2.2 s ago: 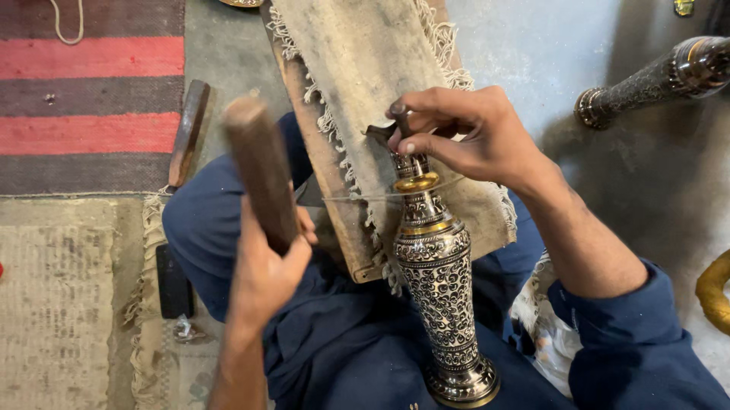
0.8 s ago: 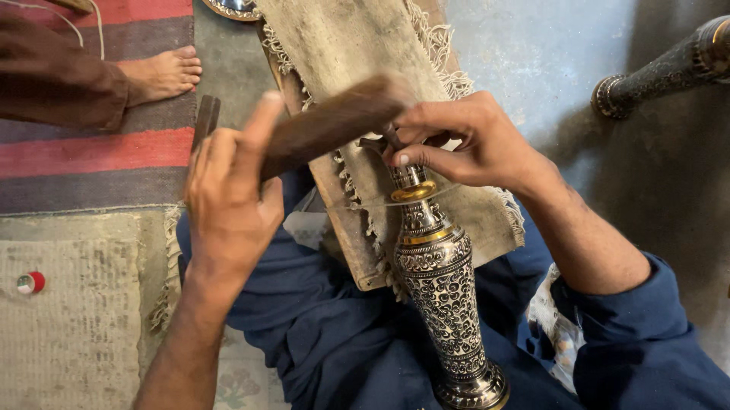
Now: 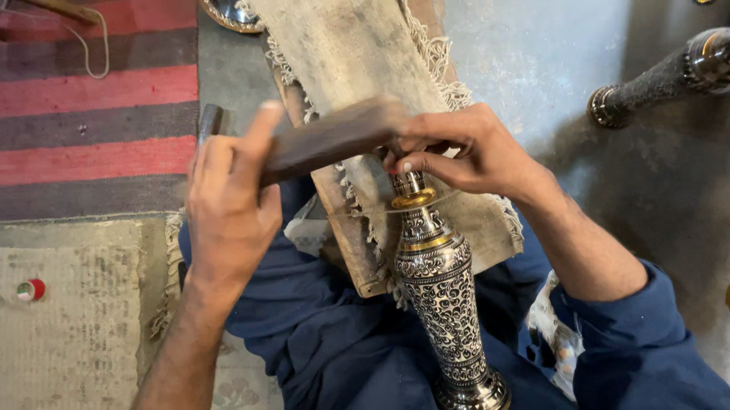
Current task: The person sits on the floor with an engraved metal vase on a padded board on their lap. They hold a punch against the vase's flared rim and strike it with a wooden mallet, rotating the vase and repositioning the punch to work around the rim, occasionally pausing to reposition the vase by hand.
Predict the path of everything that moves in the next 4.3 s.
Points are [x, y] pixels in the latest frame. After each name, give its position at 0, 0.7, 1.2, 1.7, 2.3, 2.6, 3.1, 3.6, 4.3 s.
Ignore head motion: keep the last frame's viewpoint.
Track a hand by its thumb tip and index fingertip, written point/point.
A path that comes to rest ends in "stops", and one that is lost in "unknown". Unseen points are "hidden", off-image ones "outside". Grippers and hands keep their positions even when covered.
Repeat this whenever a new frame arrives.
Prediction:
dark wooden mallet stick: [310, 148] [315, 160] [301, 233] [303, 227] [306, 218] hidden hidden hidden [345, 214]
small metal punch: [396, 148] [389, 147] [526, 74] [513, 133] [522, 145] [528, 134] [538, 133] [534, 133] [404, 133]
left hand: [264, 177]/[272, 110] [274, 204]/[266, 140] [302, 275]/[291, 235] [421, 163]/[405, 112] [446, 118]/[440, 114] [405, 88]/[394, 106] [443, 95]/[431, 89] [378, 176]/[341, 113] [380, 216]/[326, 183]
right hand: [404, 169]/[391, 145] [393, 165]/[375, 134] [501, 101]/[509, 76] [507, 145]/[517, 122] [516, 156]/[527, 115] [519, 146]/[529, 112] [524, 146]/[537, 108] [523, 146]/[531, 106] [413, 153]/[395, 116]

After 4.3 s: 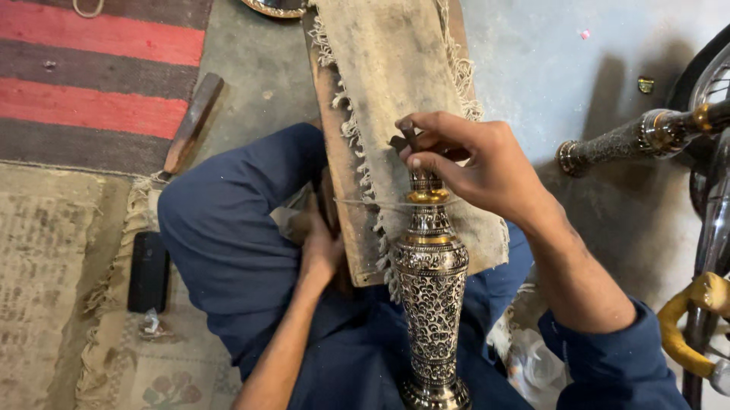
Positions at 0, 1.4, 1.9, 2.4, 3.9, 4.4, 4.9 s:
dark wooden mallet stick: [325, 211] [323, 143] [331, 152] [312, 138] [304, 169] [275, 178] [281, 130]
small metal punch: [411, 139] [407, 145] [409, 147] [405, 149] [413, 141] [414, 148] [394, 144]
left hand: [356, 220]/[308, 178] [313, 195]/[313, 122] [306, 191]/[306, 123] [304, 183]/[293, 119] [304, 211]/[289, 155] [319, 234]/[295, 182] [279, 190]/[256, 114]
right hand: [415, 158]/[405, 121] [414, 168]/[406, 131] [417, 169]/[409, 131] [415, 169]/[401, 133] [425, 163]/[414, 129] [417, 167]/[412, 133] [398, 168]/[394, 129]

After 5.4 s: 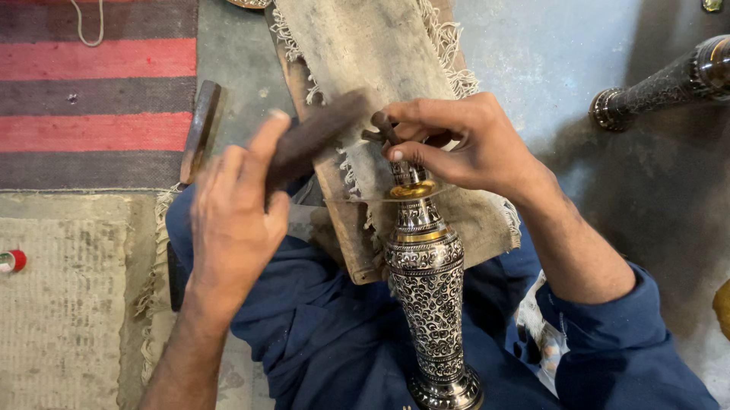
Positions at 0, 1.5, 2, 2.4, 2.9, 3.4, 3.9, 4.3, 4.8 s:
dark wooden mallet stick: [302, 146] [300, 140] [297, 131] [302, 145] [284, 181] [276, 227] [276, 227] [276, 227] [309, 203]
small metal punch: [387, 130] [390, 137] [397, 127] [386, 134] [512, 87] [516, 129] [528, 138] [504, 135] [399, 125]
engraved metal vase with flared rim: [427, 272] [427, 272] [427, 272] [427, 272] [427, 272] [426, 272] [428, 270] [430, 271] [444, 269]
left hand: [277, 184]/[261, 112] [260, 169]/[262, 102] [274, 181]/[269, 102] [270, 188]/[267, 121] [280, 226]/[268, 174] [415, 172]/[399, 94] [445, 128]/[432, 112] [432, 118]/[418, 119] [323, 240]/[307, 201]
right hand: [396, 156]/[385, 115] [399, 159]/[383, 120] [404, 146]/[390, 110] [393, 154]/[376, 116] [494, 103]/[502, 74] [510, 136]/[520, 117] [521, 150]/[542, 108] [494, 145]/[498, 109] [410, 152]/[396, 110]

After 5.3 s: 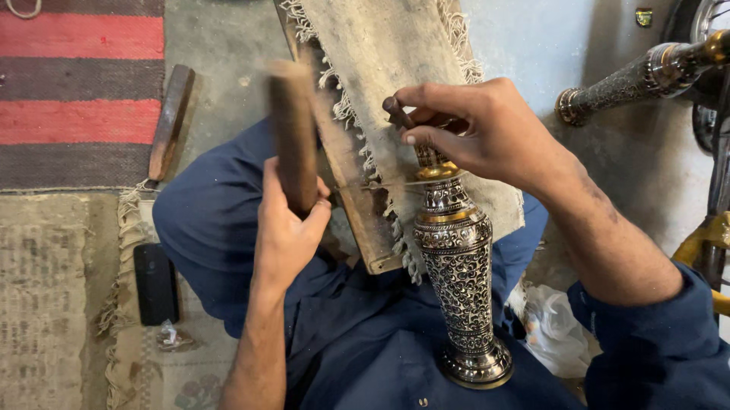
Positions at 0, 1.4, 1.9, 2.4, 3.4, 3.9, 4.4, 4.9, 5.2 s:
dark wooden mallet stick: [294, 142] [322, 133] [310, 123] [327, 132] [282, 162] [313, 132] [327, 123] [289, 112] [308, 127]
small metal punch: [400, 116] [404, 119] [402, 119] [405, 121] [419, 111] [392, 116] [388, 118] [382, 118] [383, 122]
left hand: [326, 195]/[307, 165] [302, 177]/[301, 113] [296, 169]/[280, 102] [301, 179]/[301, 107] [303, 208]/[272, 159] [283, 198]/[263, 128] [269, 182]/[275, 103] [262, 165]/[238, 87] [255, 175]/[265, 101]
right hand: [411, 137]/[395, 97] [420, 139]/[402, 96] [416, 138]/[397, 98] [419, 140]/[402, 101] [424, 133]/[412, 95] [401, 137]/[389, 98] [397, 141]/[384, 101] stops

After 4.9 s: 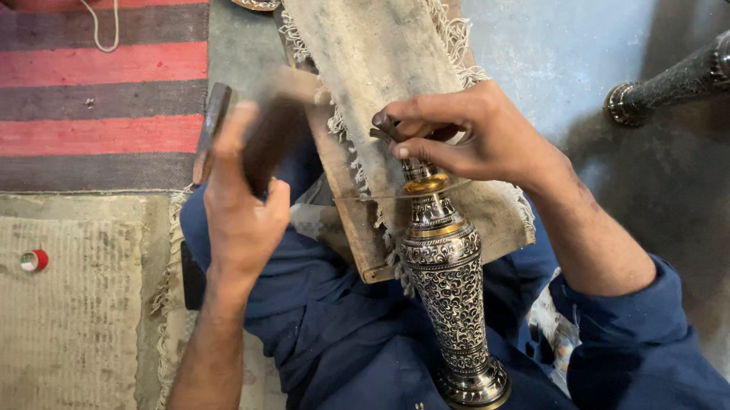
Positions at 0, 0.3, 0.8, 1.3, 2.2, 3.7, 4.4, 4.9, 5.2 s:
dark wooden mallet stick: [271, 134] [302, 143] [291, 140] [246, 127] [284, 158] [328, 112] [319, 113] [303, 80] [330, 109]
small metal punch: [389, 129] [389, 133] [388, 132] [388, 131] [402, 118] [397, 128] stops
left hand: [277, 173]/[247, 106] [276, 181]/[279, 115] [273, 173]/[262, 104] [272, 166]/[238, 98] [267, 206]/[254, 150] [258, 172]/[277, 79] [238, 156]/[273, 74] [263, 150]/[243, 51] [252, 151]/[292, 70]
right hand: [402, 153]/[387, 116] [401, 153]/[387, 117] [403, 156]/[387, 118] [404, 151]/[384, 119] [411, 143]/[397, 103] [401, 153]/[394, 109] stops

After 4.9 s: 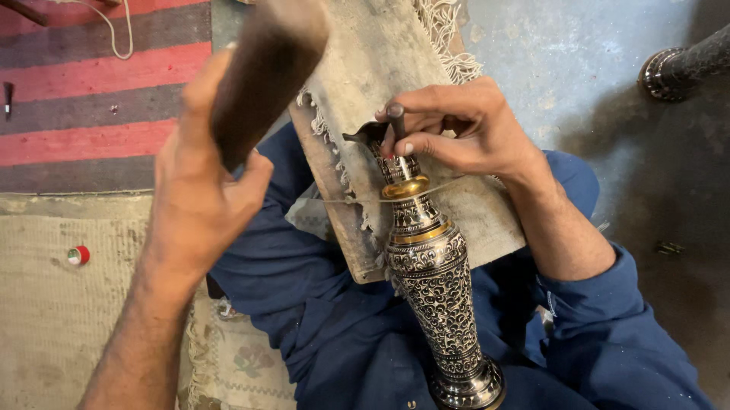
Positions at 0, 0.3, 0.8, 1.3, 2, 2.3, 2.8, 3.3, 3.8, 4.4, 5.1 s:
dark wooden mallet stick: [260, 89] [300, 112] [289, 126] [286, 185] [287, 231] [287, 231] [300, 191] [272, 131] [304, 134] [293, 136] [232, 120]
small metal punch: [398, 125] [397, 122] [388, 127] [486, 80] [512, 109] [453, 105] [408, 111] [397, 114] [393, 119] stops
left hand: [255, 151]/[222, 56] [250, 151]/[276, 69] [244, 159]/[263, 85] [291, 219]/[281, 172] [450, 93]/[431, 96] [430, 99]/[422, 92] [329, 229]/[318, 197] [314, 179]/[286, 120] [299, 166]/[287, 106] [289, 162]/[278, 103] [292, 157]/[271, 97]
right hand: [404, 146]/[388, 105] [403, 142]/[387, 102] [393, 146]/[376, 107] [475, 98]/[477, 63] [507, 119]/[509, 83] [462, 129]/[454, 89] [417, 137]/[401, 95] [406, 138]/[391, 98] [400, 142]/[385, 104] [400, 143]/[383, 107] [409, 139]/[388, 102]

